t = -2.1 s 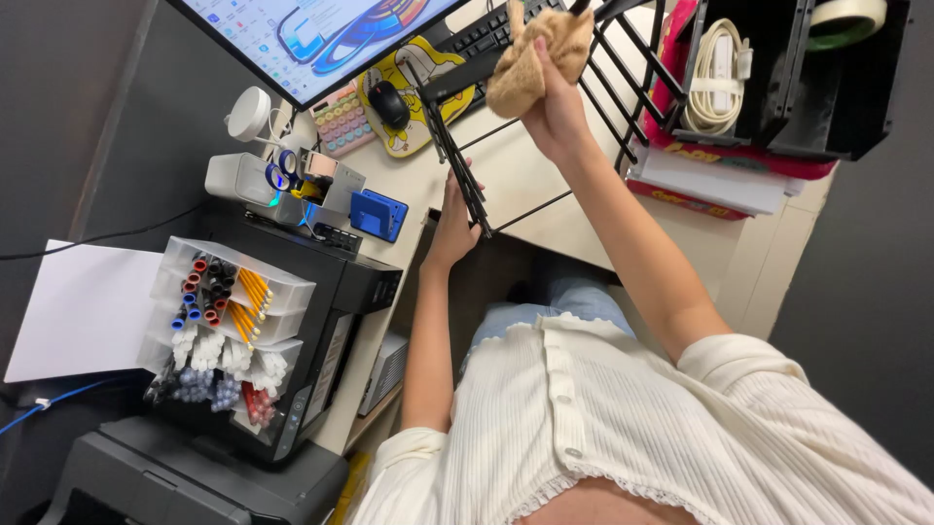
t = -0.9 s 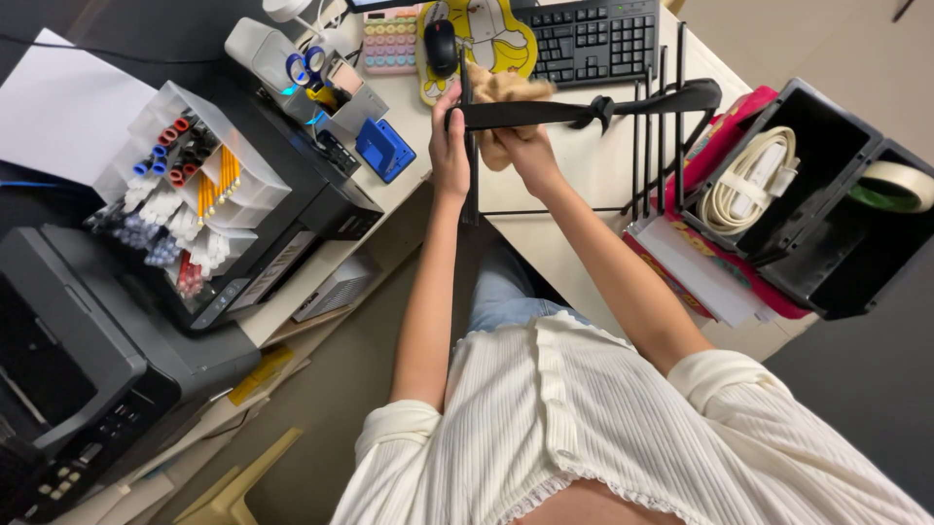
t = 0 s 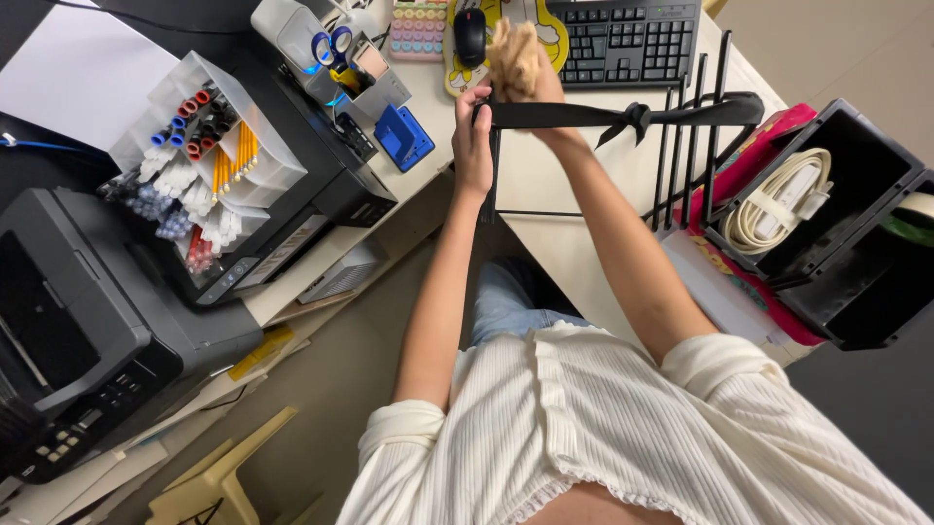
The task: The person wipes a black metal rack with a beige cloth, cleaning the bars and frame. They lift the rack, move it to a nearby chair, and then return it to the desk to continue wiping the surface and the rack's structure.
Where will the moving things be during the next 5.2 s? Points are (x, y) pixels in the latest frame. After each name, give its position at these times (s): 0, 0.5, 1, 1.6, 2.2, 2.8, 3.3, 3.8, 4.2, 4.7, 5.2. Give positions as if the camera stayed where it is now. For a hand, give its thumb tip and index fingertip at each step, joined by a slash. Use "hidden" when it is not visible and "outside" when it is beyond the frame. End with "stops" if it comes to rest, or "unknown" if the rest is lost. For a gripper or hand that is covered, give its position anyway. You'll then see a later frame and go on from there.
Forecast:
beige cloth: (512, 58) (515, 69) (524, 90) (520, 72) (522, 197) (570, 195) (565, 187) (550, 185) (512, 180) (506, 61) (503, 151)
left hand: (481, 106)/(488, 92) (486, 106)/(490, 90) (491, 95)/(486, 75) (487, 96)/(482, 75) (482, 98)/(477, 74) (532, 167)/(524, 150) (560, 165)/(557, 157) (483, 113)/(470, 88) (473, 111)/(492, 90) (469, 106)/(493, 91) (473, 106)/(495, 72)
right hand: (505, 87)/(511, 45) (498, 86)/(531, 48) (511, 120)/(517, 104) (496, 108)/(519, 78) (512, 205)/(524, 175) (584, 183)/(561, 161) (564, 192)/(610, 127) (567, 146)/(549, 132) (509, 141)/(504, 138) (500, 55)/(496, 51) (508, 126)/(500, 139)

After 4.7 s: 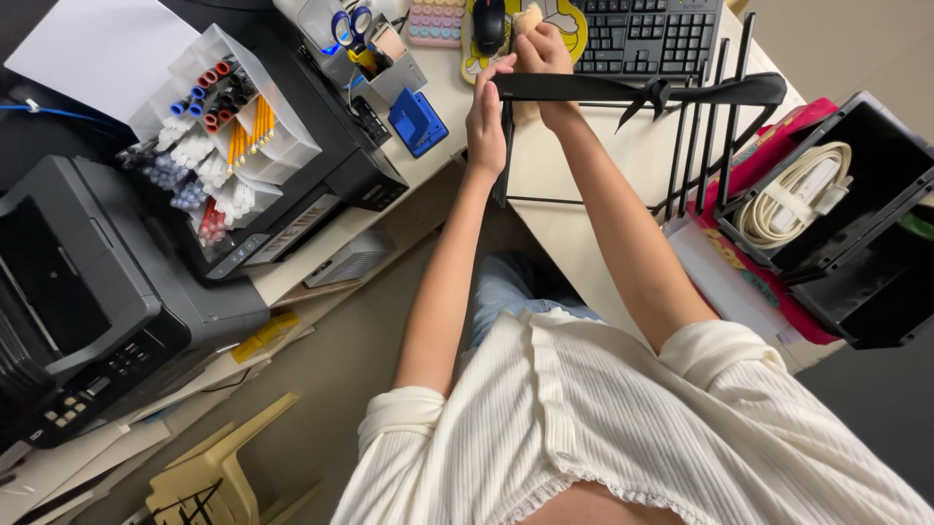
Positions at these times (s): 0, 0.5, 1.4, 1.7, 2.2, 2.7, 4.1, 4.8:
beige cloth: (525, 44) (517, 137) (529, 213) (520, 209) (519, 208) (517, 209) (520, 199) (514, 135)
left hand: (488, 84)/(512, 71) (492, 84)/(515, 51) (493, 132)/(489, 95) (500, 132)/(503, 111) (503, 133)/(510, 113) (503, 132)/(510, 112) (499, 138)/(502, 115) (497, 136)/(501, 110)
right hand: (520, 37)/(516, 33) (524, 110)/(515, 124) (515, 170)/(517, 167) (509, 158)/(515, 156) (511, 161)/(514, 161) (508, 161)/(511, 162) (512, 150)/(512, 139) (510, 113)/(515, 111)

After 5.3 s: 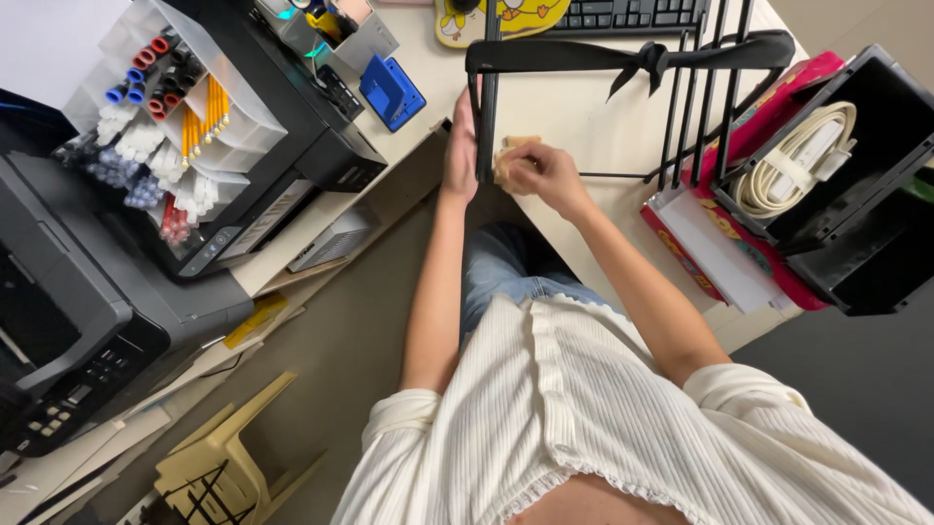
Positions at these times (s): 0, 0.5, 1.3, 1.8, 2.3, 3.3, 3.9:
beige cloth: (512, 160) (509, 159) (506, 150) (496, 160) (505, 137) (527, 150) (522, 150)
left hand: (460, 112)/(474, 76) (466, 129)/(482, 106) (465, 122)/(484, 102) (468, 135)/(485, 116) (479, 154)/(470, 130) (466, 140)/(489, 135) (465, 140)/(484, 131)
right hand: (509, 175)/(505, 166) (500, 165)/(502, 154) (490, 159)/(504, 156) (493, 127)/(502, 118) (495, 79)/(501, 69) (497, 182)/(504, 166) (495, 183)/(505, 168)

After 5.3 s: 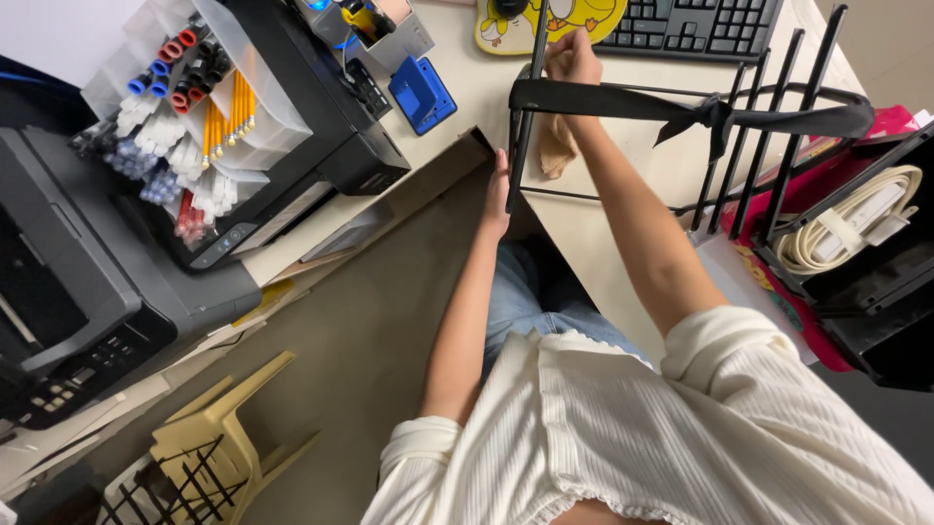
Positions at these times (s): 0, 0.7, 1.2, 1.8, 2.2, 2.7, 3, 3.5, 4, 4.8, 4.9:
beige cloth: (555, 143) (615, 177) (681, 204) (780, 184) (758, 211) (766, 202) (761, 206) (775, 184) (762, 167) (793, 151) (791, 165)
black metal rack with ribbon: (679, 128) (696, 136) (696, 136) (701, 148) (697, 141) (694, 139) (692, 139) (695, 140) (696, 131) (701, 136) (698, 139)
left hand: (501, 160)/(506, 146) (613, 196)/(605, 162) (684, 181)/(683, 172) (801, 189)/(803, 170) (798, 193)/(800, 182) (802, 188)/(805, 176) (804, 168)/(807, 160) (803, 162)/(794, 146) (850, 89)/(849, 72) (837, 114)/(831, 93) (814, 149)/(812, 134)
right hand: (552, 47)/(562, 49) (632, 169)/(635, 155) (711, 229)/(713, 205) (874, 171)/(858, 155) (875, 164)/(839, 165) (871, 164)/(838, 162) (870, 164)/(834, 163) (870, 166)/(836, 163) (873, 164)/(835, 167) stops

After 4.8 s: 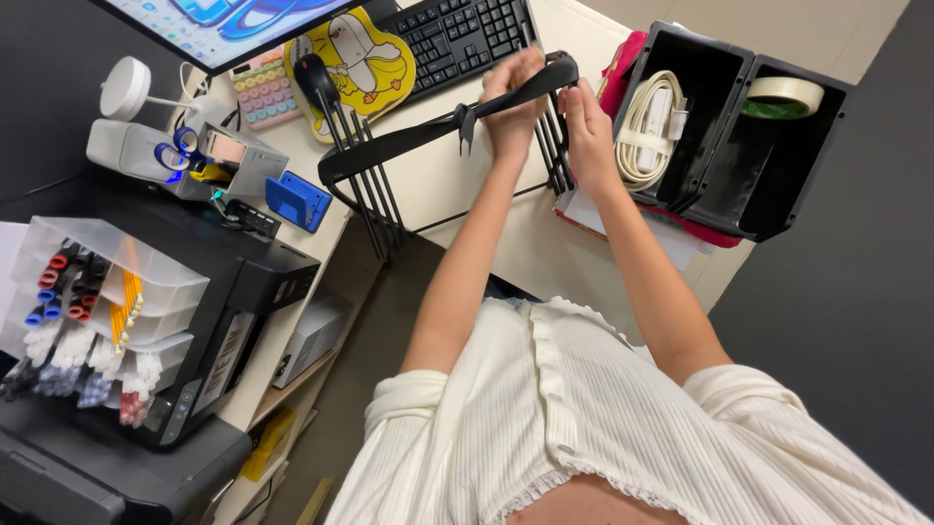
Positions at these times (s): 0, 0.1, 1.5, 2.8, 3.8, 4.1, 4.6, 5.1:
beige cloth: (537, 105) (542, 115) (558, 178) (533, 165) (535, 140) (542, 145) (548, 150) (550, 146)
black metal rack with ribbon: (454, 140) (454, 142) (467, 143) (465, 161) (475, 149) (480, 143) (491, 153) (488, 153)
left hand: (540, 67)/(528, 55) (544, 97)/(539, 87) (563, 172)/(559, 160) (531, 65)/(526, 60) (537, 78)/(533, 73) (546, 95)/(546, 87) (553, 55)/(550, 48) (555, 62)/(552, 54)
right hand: (573, 88)/(561, 102) (573, 89)/(561, 104) (614, 141)/(577, 120) (615, 139)/(567, 139) (587, 66)/(566, 49) (579, 64)/(566, 65) (578, 86)/(571, 72) (578, 80)/(572, 84)

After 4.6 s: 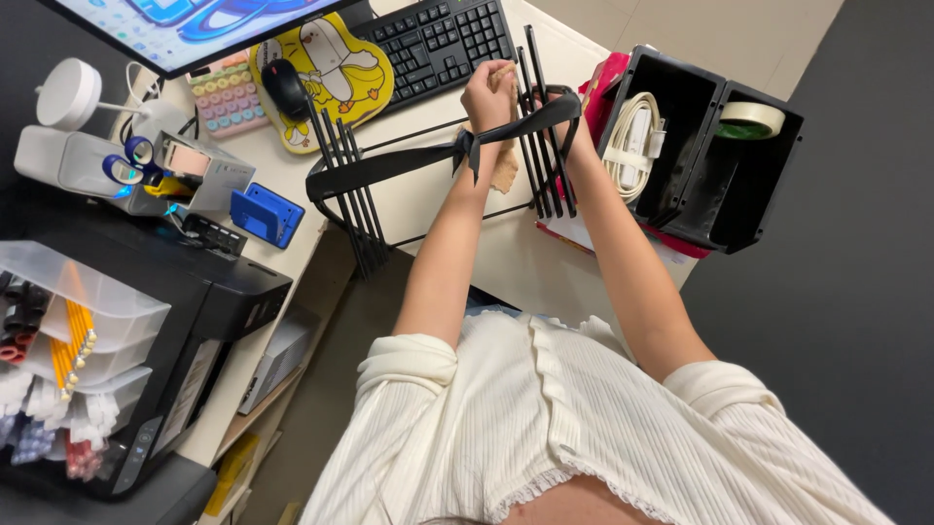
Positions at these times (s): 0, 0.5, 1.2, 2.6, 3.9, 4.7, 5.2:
beige cloth: (505, 163) (507, 159) (500, 154) (484, 173) (480, 174) (486, 179) (490, 189)
black metal rack with ribbon: (450, 163) (446, 164) (441, 135) (427, 131) (422, 135) (418, 133) (418, 144)
left hand: (509, 70)/(507, 63) (511, 77)/(509, 69) (530, 136)/(527, 131) (512, 191)/(507, 185) (512, 178)/(507, 176) (505, 158)/(504, 159) (502, 159)/(502, 157)
right hand: (535, 101)/(528, 88) (535, 96)/(529, 99) (537, 79)/(534, 81) (567, 161)/(551, 136) (528, 155)/(539, 116) (527, 153)/(536, 114) (530, 130)/(530, 108)

